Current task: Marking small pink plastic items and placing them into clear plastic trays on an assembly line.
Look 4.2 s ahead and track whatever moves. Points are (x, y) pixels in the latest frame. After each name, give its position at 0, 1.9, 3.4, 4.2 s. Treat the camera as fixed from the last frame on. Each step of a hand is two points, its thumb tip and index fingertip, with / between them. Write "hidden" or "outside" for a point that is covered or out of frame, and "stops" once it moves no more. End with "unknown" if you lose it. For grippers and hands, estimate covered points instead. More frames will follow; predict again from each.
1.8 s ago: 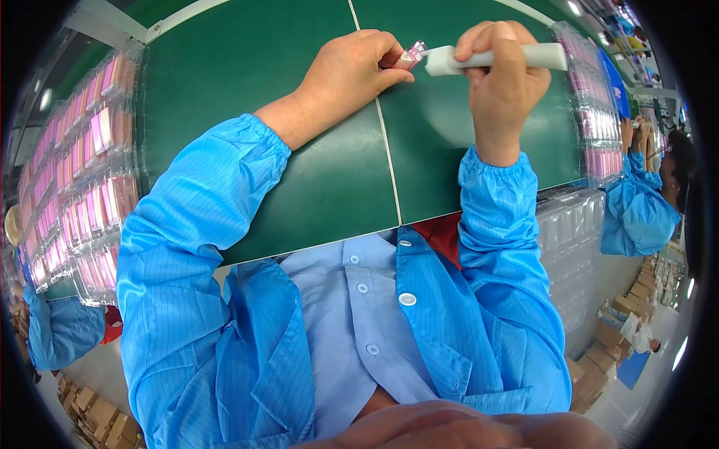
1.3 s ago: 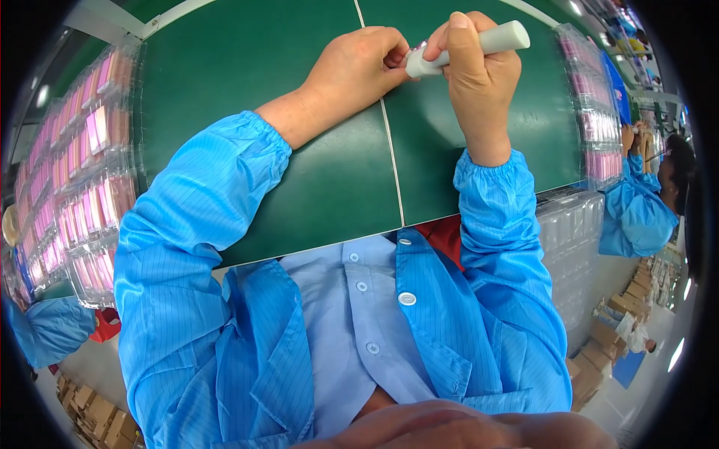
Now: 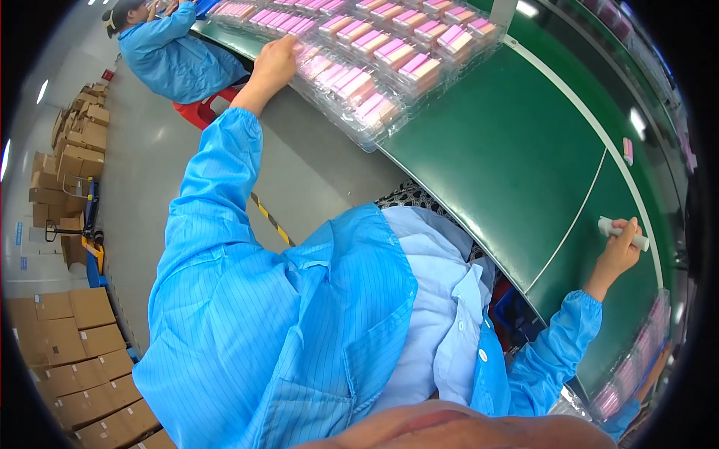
white marking pen tool: (624, 233) (635, 259) (635, 261) (646, 265)
small pink plastic item: (628, 150) (604, 222) (609, 225) (605, 216)
left hand: (299, 49)/(297, 38) (590, 224)/(598, 218) (592, 234)/(596, 220) (601, 220)/(600, 217)
right hand: (635, 219)/(620, 225) (645, 242)/(632, 253) (647, 250)/(633, 250) (662, 259)/(646, 254)

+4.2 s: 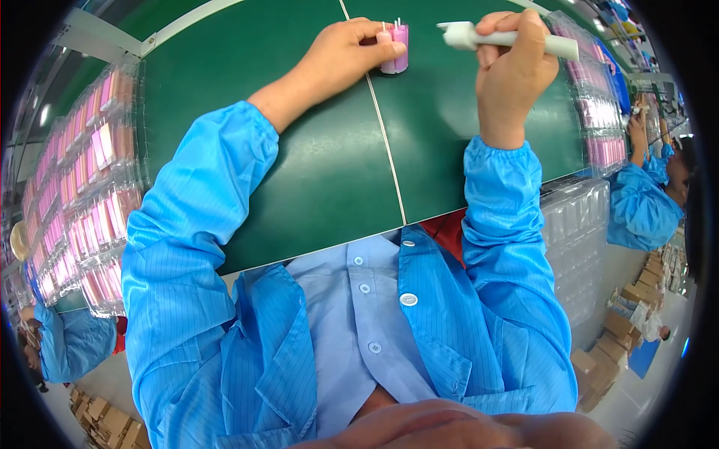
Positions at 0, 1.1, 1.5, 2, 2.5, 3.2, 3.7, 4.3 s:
white marking pen tool: (509, 40) (453, 34) (436, 40) (443, 64) (388, 77) (449, 66) (498, 48) (477, 41)
small pink plastic item: (393, 48) (130, 235) (103, 277) hidden hidden hidden hidden hidden
small pink plastic item: hidden outside outside outside outside outside (405, 53) (403, 54)
left hand: (398, 51)/(396, 45) (53, 245)/(47, 232) (96, 280)/(85, 272) (89, 259)/(78, 249) outside outside (401, 64)/(403, 44) (402, 67)/(405, 47)
right hand: (525, 12)/(494, 29) (449, 5)/(435, 30) (431, 11)/(421, 37) (420, 45)/(416, 52) (363, 60)/(392, 67) (411, 36)/(433, 49) (493, 18)/(484, 45) (466, 12)/(460, 41)

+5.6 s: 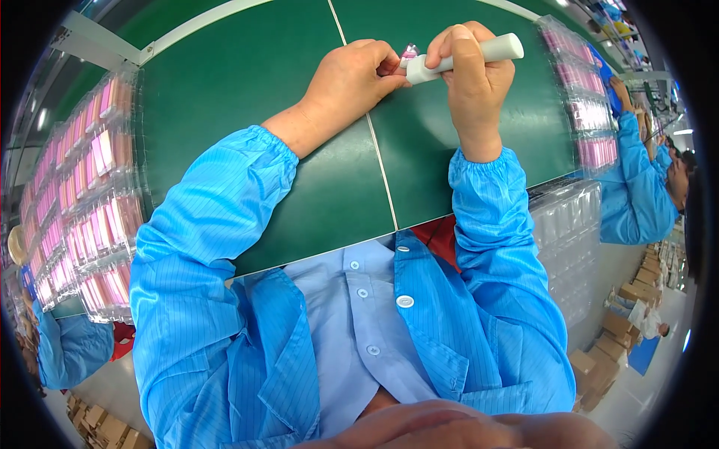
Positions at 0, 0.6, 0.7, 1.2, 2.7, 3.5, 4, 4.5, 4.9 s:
white marking pen tool: (463, 57) (504, 48) (496, 44) (438, 30) (564, 262) (531, 271) (530, 270) (536, 271) (537, 275)
small pink plastic item: (407, 57) (394, 58) (390, 52) (350, 51) hidden hidden hidden hidden hidden
empty clear plastic tray: (565, 202) (565, 202) (565, 202) (565, 202) (572, 244) (564, 227) (564, 227) (556, 222) (560, 228)
left hand: (404, 82)/(389, 66) (401, 61)/(405, 56) (397, 46)/(405, 49) (361, 38)/(369, 38) (309, 247)/(293, 201) (310, 244)/(296, 198) (308, 241)/(294, 198) (418, 263)/(425, 247) (518, 248)/(517, 244)
right hand: (457, 28)/(442, 54) (513, 22)/(488, 36) (507, 17)/(487, 35) (439, 9)/(423, 21) (554, 258)/(563, 254) (525, 271)/(531, 273) (526, 272)/(530, 272) stops

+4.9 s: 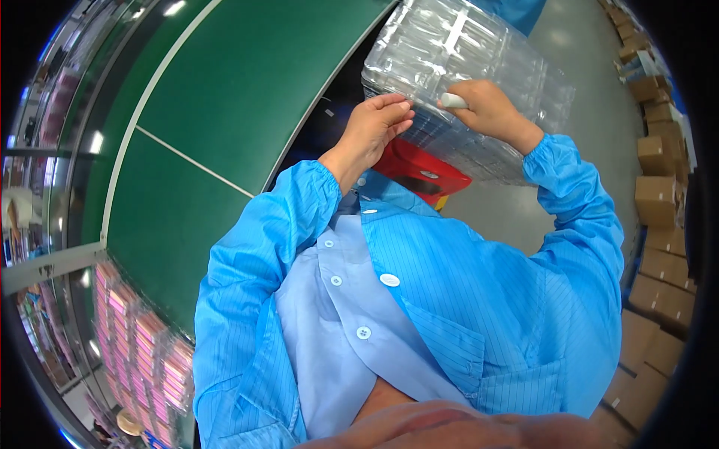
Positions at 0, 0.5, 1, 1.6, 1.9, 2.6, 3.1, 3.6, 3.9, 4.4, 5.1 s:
white marking pen tool: (454, 101) (459, 101) (473, 91) (481, 83) (469, 93) hidden (418, 15) (196, 123) (194, 137) (185, 163) (187, 172)
empty clear plastic tray: (455, 47) (454, 52) (441, 49) (445, 45) (446, 43) (592, 46) outside (187, 95) (187, 100) (176, 114) (150, 146)
left hand: (405, 103)/(408, 101) (408, 101)/(411, 104) (415, 94)/(419, 96) (416, 88)/(424, 87) (416, 88)/(426, 85) (416, 95)/(420, 97) (412, 122)/(412, 130) (240, 261)/(226, 247) (169, 324)/(135, 333) (127, 312)/(101, 304) (140, 303)/(109, 299)
right hand: (442, 104)/(454, 102) (449, 107)/(457, 102) (452, 96)/(468, 97) (459, 88)/(468, 89) (449, 102)/(460, 93) unknown

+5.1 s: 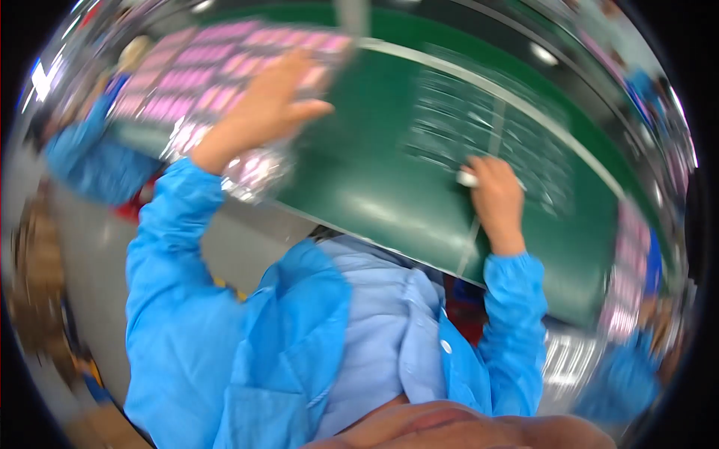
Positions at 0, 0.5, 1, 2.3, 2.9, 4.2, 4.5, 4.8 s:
white marking pen tool: (470, 178) (476, 173) (478, 175) (618, 306) (626, 205) (461, 157) (459, 165) (462, 163)
small pink plastic item: hidden hidden hidden (607, 308) (621, 184) (249, 165) stops
empty clear plastic tray: (494, 132) (497, 128) (480, 119) (478, 115) stops
left hand: (318, 113)/(315, 61) (416, 219)/(421, 169) (397, 191)/(397, 143) (394, 191)/(395, 158) (395, 189)/(396, 155) (247, 167)/(236, 150) (246, 173)/(229, 150) (255, 199)/(237, 151)
right hand: (469, 172)/(473, 161) (472, 164)/(477, 154) (459, 169)/(463, 159) (612, 301)/(616, 304) (633, 183)/(626, 186) (436, 143)/(439, 128) (439, 145)/(441, 135) (455, 150)/(459, 135)

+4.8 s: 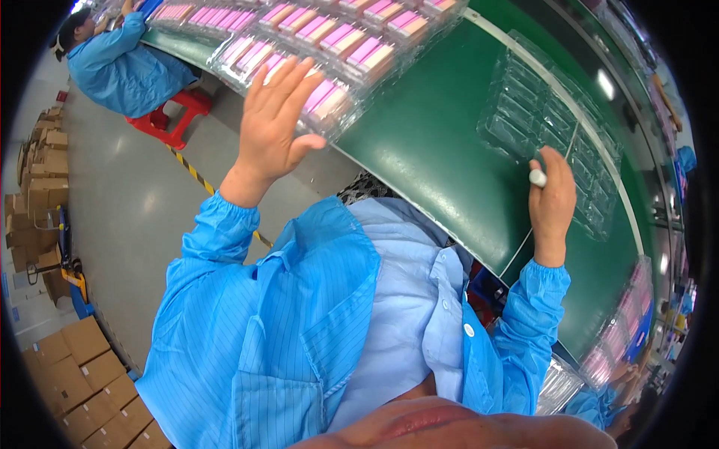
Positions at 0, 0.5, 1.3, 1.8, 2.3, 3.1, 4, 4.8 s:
white marking pen tool: (539, 177) (542, 238) (384, 78) (388, 79) (398, 77) (569, 247) (483, 50) outside
small pink plastic item: (327, 101) (327, 101) (327, 101) (327, 101) (327, 101) (327, 101) (278, 158) (155, 31)
empty clear plastic tray: (553, 129) (530, 121) (337, 43) (334, 40) (337, 41) (574, 163) (549, 160) (549, 160)
clear tray filled with pink items: (331, 47) (331, 47) (331, 47) (331, 47) (331, 47) (335, 40) (322, 73) outside
left hand: (335, 142)/(323, 79) (393, 149)/(383, 87) (249, 103)/(254, 58) (256, 90)/(259, 59) (253, 83)/(255, 49) (250, 70)/(256, 77) (232, 130)/(245, 123) (138, 31)/(152, 24)
right hand: (537, 163)/(546, 150) (545, 202)/(545, 184) (365, 77)/(345, 64) (378, 81)/(354, 60) (387, 75)/(355, 55) (576, 249)/(577, 218) (453, 27)/(450, 42) outside

